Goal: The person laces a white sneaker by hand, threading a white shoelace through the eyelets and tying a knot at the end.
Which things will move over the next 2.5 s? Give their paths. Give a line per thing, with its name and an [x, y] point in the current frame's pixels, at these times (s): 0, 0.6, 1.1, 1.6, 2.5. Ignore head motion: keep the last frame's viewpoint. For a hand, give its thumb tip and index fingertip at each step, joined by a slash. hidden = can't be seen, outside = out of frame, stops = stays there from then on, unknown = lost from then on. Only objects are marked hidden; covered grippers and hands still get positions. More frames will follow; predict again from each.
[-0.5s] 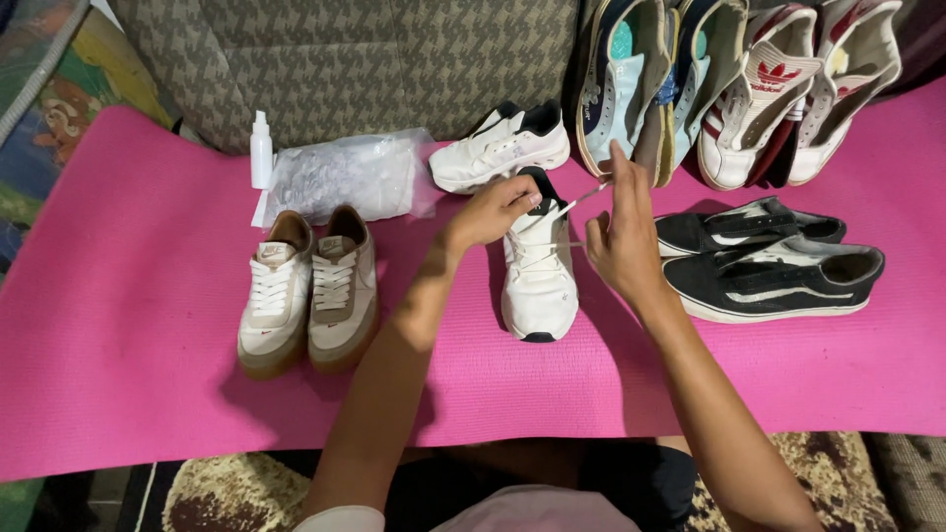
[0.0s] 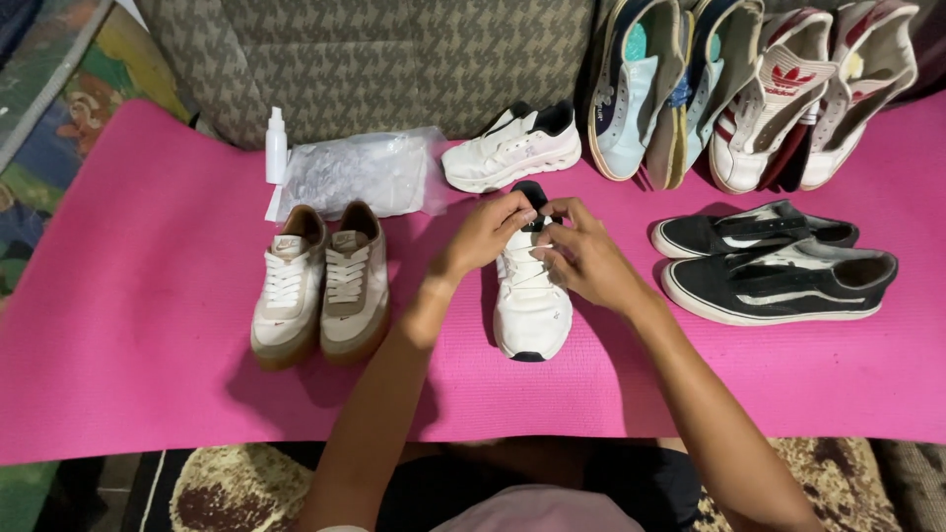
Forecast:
left hand: [535, 213]/[533, 219] [533, 196]/[533, 206] [528, 199]/[531, 212] [530, 208]/[535, 195] [485, 279]/[490, 282]
right hand: [539, 255]/[540, 253] [541, 227]/[537, 222] [543, 231]/[542, 231] [596, 249]/[588, 237] [613, 241]/[606, 223]

